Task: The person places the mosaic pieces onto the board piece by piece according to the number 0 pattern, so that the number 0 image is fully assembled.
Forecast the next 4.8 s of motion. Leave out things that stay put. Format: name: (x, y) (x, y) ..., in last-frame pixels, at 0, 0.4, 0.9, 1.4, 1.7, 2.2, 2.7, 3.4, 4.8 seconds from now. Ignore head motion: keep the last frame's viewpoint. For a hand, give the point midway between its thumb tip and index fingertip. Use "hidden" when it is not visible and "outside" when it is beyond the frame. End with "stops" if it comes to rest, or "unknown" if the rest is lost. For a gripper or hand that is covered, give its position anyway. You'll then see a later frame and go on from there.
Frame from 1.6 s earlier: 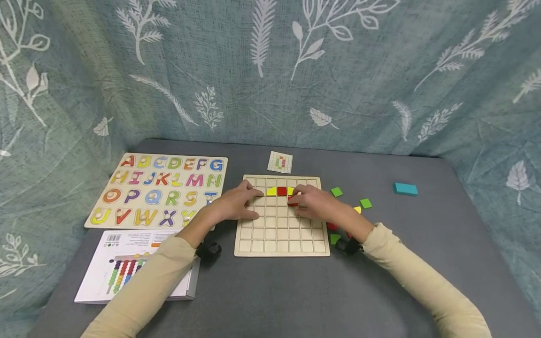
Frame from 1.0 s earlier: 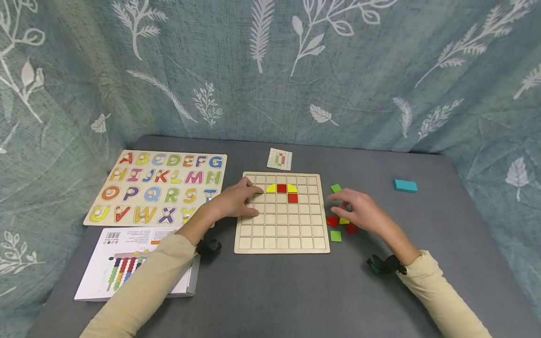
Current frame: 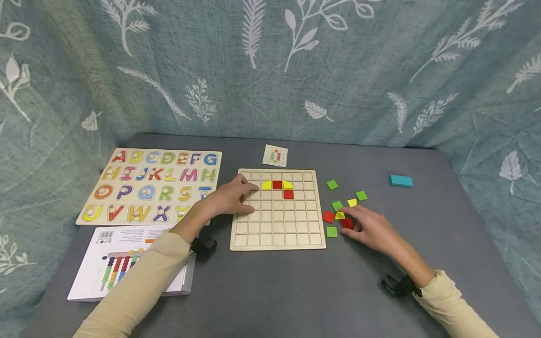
red square tile: (347, 223) (347, 223) (347, 223) (346, 224) (347, 224) (346, 225) (347, 216) (319, 209) (296, 204)
right hand: (327, 221) (330, 221) (331, 224) (332, 222) (332, 224) (332, 225) (331, 218) (306, 211) (284, 205)

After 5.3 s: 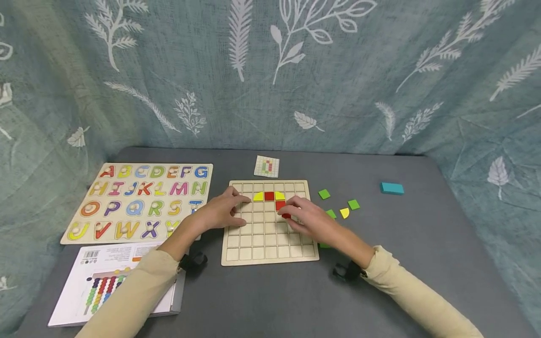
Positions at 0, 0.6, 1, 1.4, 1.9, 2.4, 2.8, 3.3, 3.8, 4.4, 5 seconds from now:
right hand: (272, 217) (271, 218) (269, 218) (267, 219) (268, 218) (267, 220) (267, 221) (269, 223) (264, 229) (299, 219) (305, 228)

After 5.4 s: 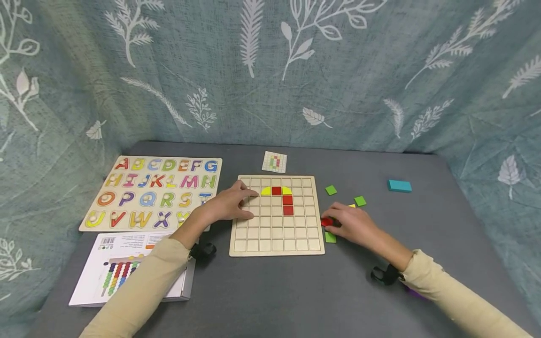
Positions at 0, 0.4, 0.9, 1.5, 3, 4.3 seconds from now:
red square tile: (326, 222) (326, 221) (326, 222) (326, 222) (327, 222) (297, 224)
right hand: (311, 223) (310, 222) (309, 224) (309, 224) (310, 224) (281, 225)

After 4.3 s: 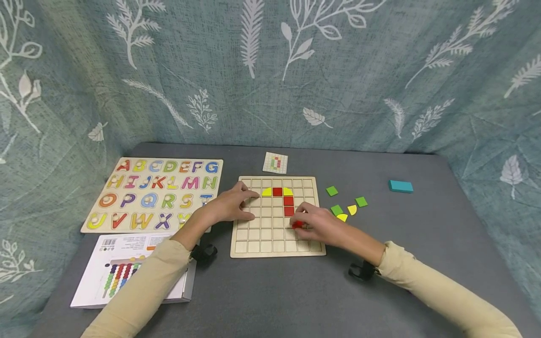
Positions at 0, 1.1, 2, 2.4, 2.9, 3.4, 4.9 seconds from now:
right hand: (283, 226) (276, 225) (277, 225) (277, 226) (294, 225) (334, 213) (338, 209)

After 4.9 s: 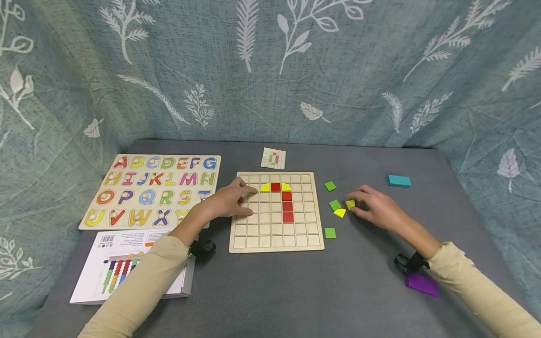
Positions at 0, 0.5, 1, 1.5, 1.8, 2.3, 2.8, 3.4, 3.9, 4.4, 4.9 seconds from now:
right hand: (336, 204) (336, 202) (335, 202) (332, 205) (332, 206) (335, 208) (328, 209) (275, 235) stops

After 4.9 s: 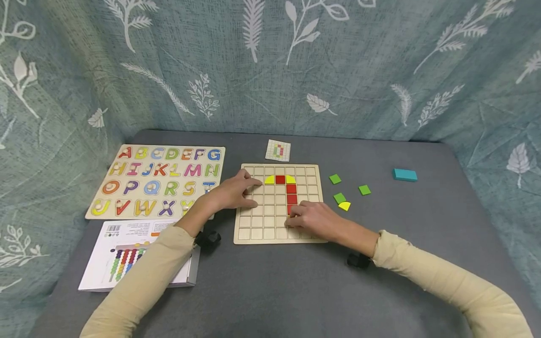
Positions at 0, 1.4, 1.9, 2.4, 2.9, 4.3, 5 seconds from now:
right hand: (279, 224) (346, 195) (345, 196) (343, 194) stops

